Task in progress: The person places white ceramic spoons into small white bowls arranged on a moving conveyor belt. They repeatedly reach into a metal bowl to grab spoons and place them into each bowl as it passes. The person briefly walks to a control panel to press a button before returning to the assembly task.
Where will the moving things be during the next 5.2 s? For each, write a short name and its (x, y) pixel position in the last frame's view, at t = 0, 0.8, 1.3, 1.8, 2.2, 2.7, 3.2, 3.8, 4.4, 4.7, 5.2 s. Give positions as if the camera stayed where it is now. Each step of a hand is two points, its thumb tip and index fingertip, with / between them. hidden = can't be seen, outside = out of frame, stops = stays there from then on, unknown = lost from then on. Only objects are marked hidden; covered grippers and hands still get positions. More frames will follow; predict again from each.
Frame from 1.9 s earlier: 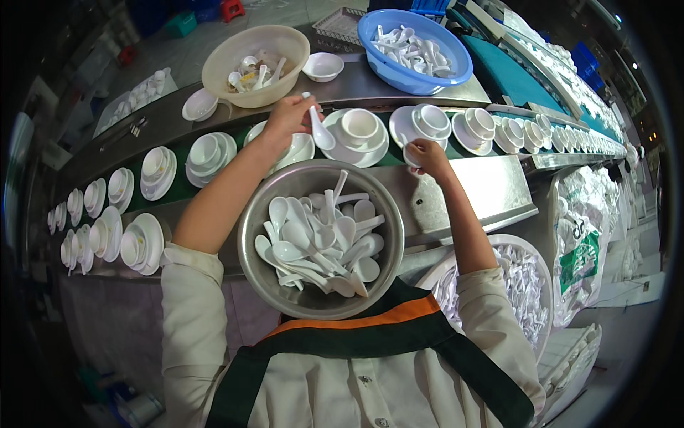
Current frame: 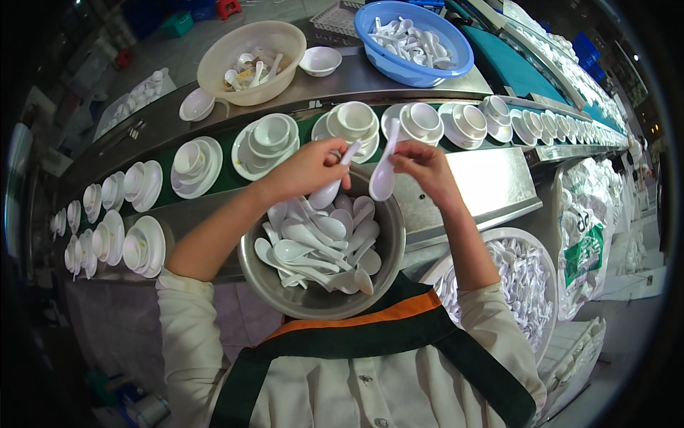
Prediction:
white ceramic spoon: (331, 184) (331, 123) (365, 150) hidden hidden hidden hidden hidden hidden hidden hidden
white ceramic spoon: hidden hidden hidden (354, 187) (355, 143) hidden hidden hidden hidden hidden hidden
white ceramic spoon: hidden hidden hidden (324, 199) (309, 138) hidden hidden hidden hidden hidden hidden
white ceramic spoon: hidden hidden hidden hidden hidden hidden (297, 218) (415, 139) hidden hidden hidden
white ceramic spoon: hidden hidden hidden hidden hidden hidden hidden (311, 236) (289, 137) hidden hidden
left hand: (348, 170)/(349, 167) (314, 112)/(322, 120) (313, 239)/(323, 219) (328, 199)/(329, 194) (308, 104)/(317, 119) (330, 170)/(323, 156) (322, 199)/(313, 199) (295, 248)/(297, 231) (293, 134)/(294, 133) (268, 142)/(265, 140) (308, 265)/(313, 223)
right hand: (396, 158)/(391, 151) (357, 124)/(351, 124) (373, 148)/(377, 148) (362, 194)/(353, 175) (368, 149)/(368, 138) (386, 146)/(385, 145) (349, 201)/(339, 179) (441, 139)/(437, 133) (371, 176)/(368, 163) (353, 215)/(351, 207) (398, 148)/(404, 141)

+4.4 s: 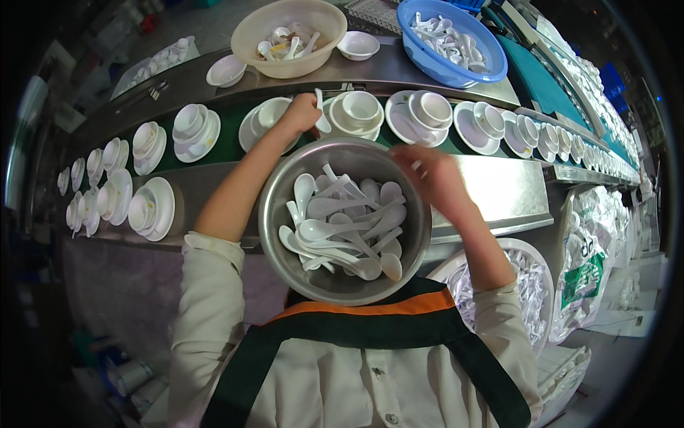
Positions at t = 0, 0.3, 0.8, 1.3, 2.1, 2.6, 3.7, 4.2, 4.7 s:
white ceramic spoon: hidden hidden hidden (367, 209) (401, 163) (420, 132) hidden hidden hidden
white ceramic spoon: hidden hidden hidden hidden (396, 136) (312, 92) (341, 100) (337, 94) (383, 112)
left hand: (325, 113)/(326, 113) (297, 117)/(294, 116) (325, 246)/(337, 203) (346, 219)/(354, 204) (391, 155)/(390, 143) (313, 107)/(304, 104) (350, 121)/(347, 124) (351, 116)/(352, 119) (377, 128)/(383, 133)
right hand: (402, 166)/(401, 152) (377, 202)/(376, 193) (427, 144)/(433, 138) (381, 228)/(376, 201) (428, 152)/(427, 146) (424, 137)/(437, 136) (434, 116)/(440, 121) (401, 138)/(405, 127) (403, 117)/(395, 117)

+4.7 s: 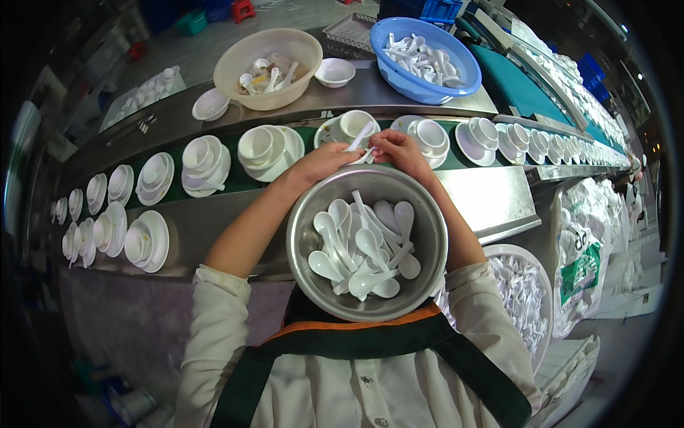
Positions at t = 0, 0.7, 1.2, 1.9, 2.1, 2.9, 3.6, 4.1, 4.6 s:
white ceramic spoon: (360, 137) (271, 136) (349, 142) hidden hidden hidden hidden hidden hidden
white ceramic spoon: hidden hidden hidden hidden hidden (394, 187) (408, 158) hidden hidden
white ceramic spoon: hidden hidden hidden hidden hidden hidden hidden (411, 165) (449, 159)
white ceramic spoon: hidden hidden hidden hidden hidden hidden hidden (399, 136) (351, 121)
left hand: (356, 153)/(363, 157) (272, 149)/(266, 151) (348, 144)/(347, 145) (361, 180)/(362, 159) (360, 240)/(384, 215) (380, 187)/(364, 193) (367, 239)/(380, 224) (414, 138)/(422, 148) (361, 119)/(361, 130)
right hand: (380, 140)/(372, 140) (400, 153)/(398, 143) (422, 209)/(415, 199) (423, 177)/(419, 165) (414, 258)/(406, 242) (410, 150)/(413, 149) (403, 159)/(410, 154) (409, 194)/(406, 172) (448, 164)/(452, 160)

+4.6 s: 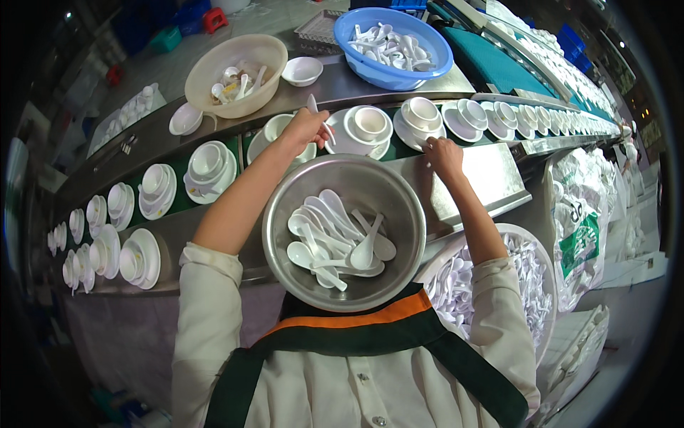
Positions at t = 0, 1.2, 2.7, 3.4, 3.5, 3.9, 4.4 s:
white ceramic spoon: (320, 118) (401, 141) hidden hidden hidden hidden hidden
white ceramic spoon: hidden hidden (300, 117) (288, 122) (295, 125) (307, 127) (371, 124)
white ceramic spoon: hidden hidden hidden (344, 174) (369, 127) (376, 144) hidden
left hand: (329, 114)/(330, 125) (318, 236)/(335, 211) (307, 123)/(311, 137) (290, 114)/(293, 120) (303, 118)/(304, 121) (312, 120)/(315, 128) (375, 121)/(377, 127)
right hand: (425, 149)/(429, 144) (399, 148)/(399, 139) (410, 141)/(415, 143) (377, 196)/(380, 189) (390, 158)/(394, 154) (386, 138)/(390, 140) (393, 134)/(388, 131)

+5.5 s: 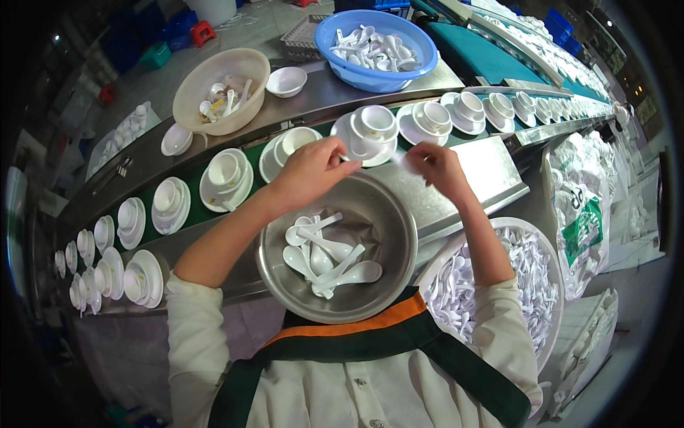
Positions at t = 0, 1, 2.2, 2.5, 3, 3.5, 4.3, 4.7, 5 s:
white ceramic spoon: hidden (338, 222) (361, 152) (375, 143) (413, 138) hidden hidden hidden hidden
white ceramic spoon: hidden hidden hidden hidden (337, 224) (363, 201) (379, 145) (401, 138) hidden
left hand: (359, 180)/(345, 171) (359, 208)/(348, 218) (335, 116)/(358, 134) (342, 111)/(360, 126) (325, 246)/(319, 228) (354, 210)/(347, 210) (370, 147)/(368, 147) (314, 260)/(346, 238) (315, 260)/(324, 252)
right hand: (414, 163)/(410, 161) (415, 158)/(409, 155) (394, 141)/(396, 141) (390, 144)/(385, 150) (420, 142)/(425, 134) (397, 191)/(393, 176) (391, 153)/(387, 155) (396, 144)/(397, 137) (356, 261)/(361, 238)

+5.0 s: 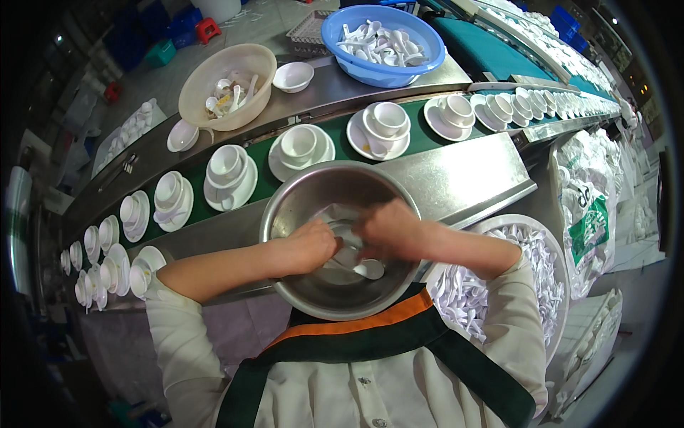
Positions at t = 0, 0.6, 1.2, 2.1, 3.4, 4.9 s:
round metal bowl: (341, 241) (341, 241) (341, 241) (341, 241) (396, 279) (464, 331)
white ceramic spoon: (366, 267) (400, 140) hidden hidden hidden hidden
white ceramic spoon: hidden (346, 230) (368, 150) (359, 145) hidden hidden
white ceramic spoon: hidden hidden (387, 172) (399, 137) hidden hidden
left hand: (323, 255)/(332, 248) (333, 245)/(326, 243) (363, 161)/(361, 171) (367, 133)/(374, 146) (321, 268)/(335, 251) (416, 332)/(416, 334)
right hand: (365, 257)/(369, 234) (422, 146)/(422, 148) (403, 174)/(395, 162) (412, 148)/(408, 142) (412, 341)/(429, 334) (494, 353)/(498, 341)

